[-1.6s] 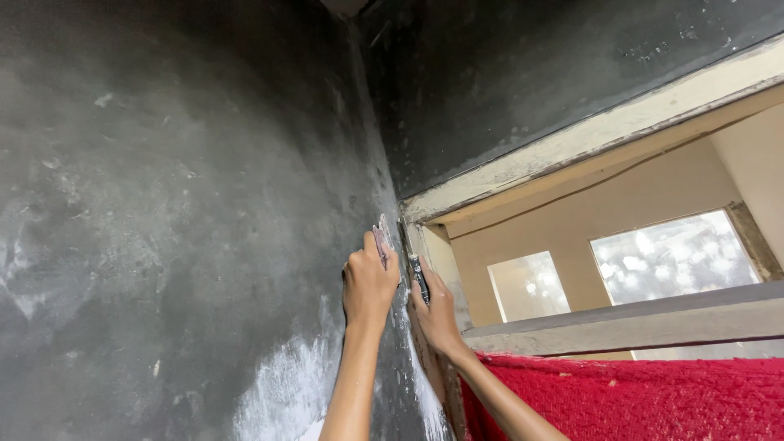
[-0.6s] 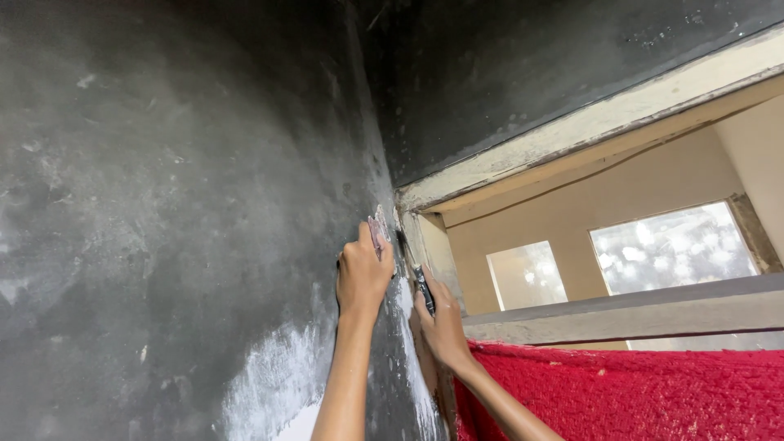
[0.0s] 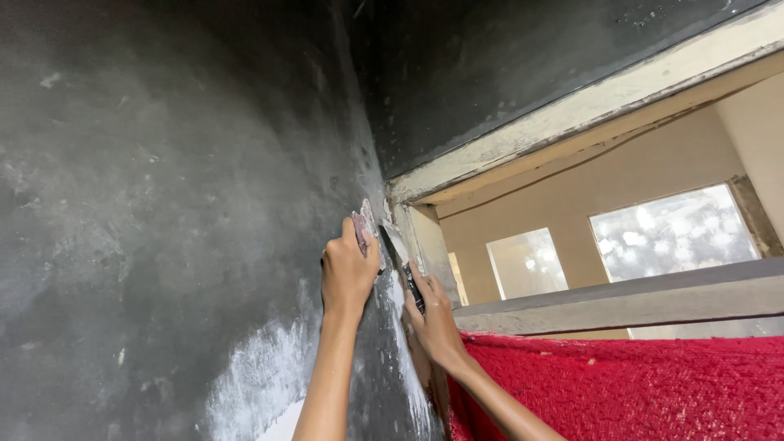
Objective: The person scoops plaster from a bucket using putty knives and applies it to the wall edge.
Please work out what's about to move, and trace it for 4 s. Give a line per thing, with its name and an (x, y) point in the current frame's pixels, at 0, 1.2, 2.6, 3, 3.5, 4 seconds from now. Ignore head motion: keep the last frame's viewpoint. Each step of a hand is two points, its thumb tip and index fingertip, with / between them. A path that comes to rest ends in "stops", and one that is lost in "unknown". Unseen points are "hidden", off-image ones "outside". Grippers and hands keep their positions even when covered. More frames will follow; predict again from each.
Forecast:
putty knife with black and yellow handle: (403, 265) (425, 249) (391, 263) (415, 244) (419, 243) (426, 252)
right hand: (408, 294)/(413, 259) (434, 272)/(438, 251) (398, 293)/(401, 259) (423, 262)/(425, 238) (431, 259)/(431, 241) (439, 272)/(438, 250)

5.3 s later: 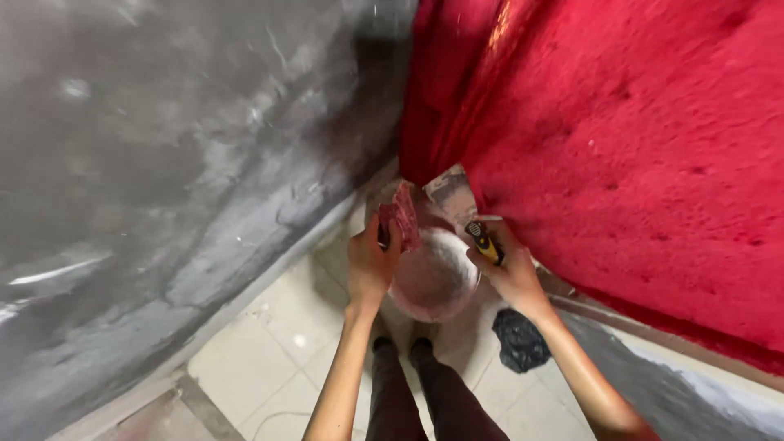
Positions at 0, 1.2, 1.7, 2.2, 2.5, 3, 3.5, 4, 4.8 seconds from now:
putty knife with black and yellow handle: (467, 218) (430, 283) (427, 293) (430, 293) (427, 277) (426, 279) (426, 290) (427, 291) (433, 294)
purple plaster scraper: (398, 219) (389, 256) (396, 255) (399, 254) (402, 254) (403, 256) (404, 257) (409, 254) (413, 256)
left hand: (394, 223)/(390, 220) (386, 270)/(381, 260) (387, 269)/(384, 271) (389, 269)/(387, 269) (389, 268)/(387, 271) (387, 270)/(385, 265) (388, 268)/(386, 267) (389, 264)/(387, 265) (389, 263)/(390, 261)
right hand: (472, 254)/(480, 229) (444, 301)/(439, 284) (445, 305)/(440, 288) (444, 305)/(439, 290) (433, 290)/(432, 277) (439, 294)/(431, 279) (433, 299)/(439, 302) (434, 301)/(437, 292) (437, 311)/(443, 294)

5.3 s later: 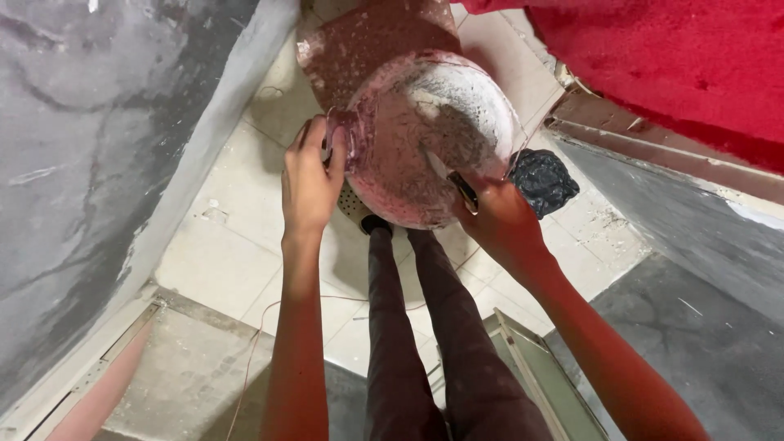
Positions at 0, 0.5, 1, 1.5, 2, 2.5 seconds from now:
putty knife with black and yellow handle: (450, 175) (430, 178) (409, 182) (394, 160) (391, 156) (402, 125)
purple plaster scraper: (345, 140) (393, 97) (377, 77) stops
plaster-coated bucket: (430, 140) (430, 140) (428, 142) (422, 137) (408, 124) (410, 126)
left hand: (340, 130)/(334, 122) (403, 93)/(396, 76) (352, 140)/(348, 149) (346, 144)/(342, 156) (329, 149)/(331, 160) (335, 150)/(333, 163)
right hand: (455, 202)/(457, 175) (442, 204)/(440, 174) (423, 204)/(427, 182) (417, 175)/(422, 162) (400, 172)/(404, 161) (418, 149)/(414, 139)

